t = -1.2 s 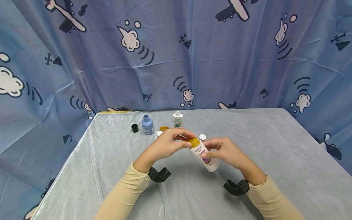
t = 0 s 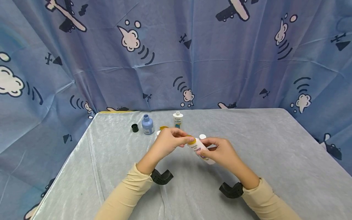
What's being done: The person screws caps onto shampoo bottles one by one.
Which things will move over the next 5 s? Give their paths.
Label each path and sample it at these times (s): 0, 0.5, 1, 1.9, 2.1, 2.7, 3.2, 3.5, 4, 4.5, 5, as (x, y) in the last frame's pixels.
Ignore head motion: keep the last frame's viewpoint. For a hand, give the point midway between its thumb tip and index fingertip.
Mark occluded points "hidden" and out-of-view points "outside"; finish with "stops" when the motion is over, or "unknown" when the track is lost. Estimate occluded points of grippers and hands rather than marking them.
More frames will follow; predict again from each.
gold shampoo cap: (191, 141) (191, 139) (192, 142) (194, 133) (193, 134) (193, 136) (194, 136) (195, 137) (195, 138) stops

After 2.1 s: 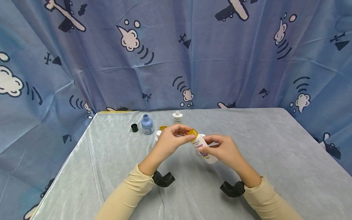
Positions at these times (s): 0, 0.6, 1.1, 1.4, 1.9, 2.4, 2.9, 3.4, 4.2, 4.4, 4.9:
white shampoo bottle with purple label: (205, 150) (205, 151) (205, 152) (205, 153) (205, 155) (205, 156) (204, 157) (204, 152) (209, 121) (210, 118) (209, 116)
gold shampoo cap: (193, 134) (193, 135) (194, 136) (194, 136) (195, 138) (195, 139) (195, 140) (196, 135) (204, 106) (206, 101) (207, 102)
left hand: (200, 134) (200, 136) (200, 136) (200, 137) (200, 137) (200, 138) (200, 139) (202, 135) (211, 109) (212, 105) (213, 108)
right hand: (204, 146) (204, 147) (206, 148) (205, 148) (206, 149) (205, 150) (205, 151) (206, 145) (212, 115) (213, 110) (214, 109)

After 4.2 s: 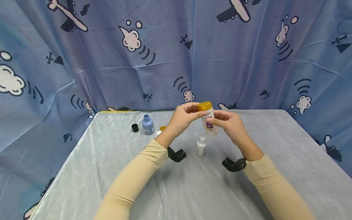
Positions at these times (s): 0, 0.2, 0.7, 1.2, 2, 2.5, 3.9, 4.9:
gold shampoo cap: (205, 106) (207, 102) (208, 103) (209, 109) (209, 115) stops
left hand: (211, 110) (213, 106) (214, 109) (214, 114) (214, 119) (211, 114) (172, 116) (173, 125)
right hand: (213, 115) (214, 111) (215, 110) (215, 116) (214, 121) (216, 120) (193, 108) (186, 116)

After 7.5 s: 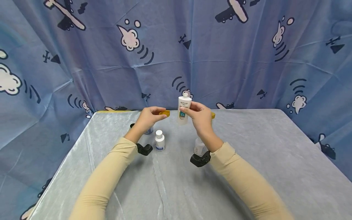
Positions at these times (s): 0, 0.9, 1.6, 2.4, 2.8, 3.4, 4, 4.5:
white shampoo bottle with teal label: (184, 109) (209, 122) (210, 137) (205, 150) (204, 152) (203, 155) (202, 157) (202, 158)
gold shampoo cap: (164, 114) (179, 120) (186, 129) (186, 139) (186, 140) (186, 142) (187, 145) (190, 147)
left hand: (173, 113) (187, 119) (192, 129) (192, 138) (192, 138) (193, 140) (194, 142) (197, 145)
right hand: (189, 105) (214, 117) (213, 133) (206, 146) (204, 148) (203, 151) (201, 153) (202, 155)

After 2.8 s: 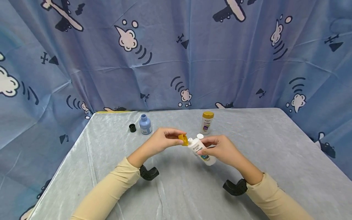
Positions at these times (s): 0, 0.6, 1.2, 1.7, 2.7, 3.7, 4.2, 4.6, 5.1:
white shampoo bottle with teal label: (202, 152) (201, 155) (200, 156) (200, 158) stops
gold shampoo cap: (184, 140) (184, 142) (185, 145) (188, 147) stops
left hand: (191, 138) (191, 140) (192, 142) (195, 145) (194, 136) (197, 144) (197, 140) (196, 142) (196, 144)
right hand: (202, 147) (201, 151) (200, 153) (200, 154) stops

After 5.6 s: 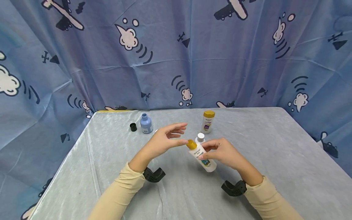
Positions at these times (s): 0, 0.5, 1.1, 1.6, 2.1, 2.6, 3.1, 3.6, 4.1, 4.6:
left hand: (194, 133) (195, 142) (196, 145) (195, 147) (197, 142) (195, 147) (195, 141) (197, 146) (197, 148) (197, 148)

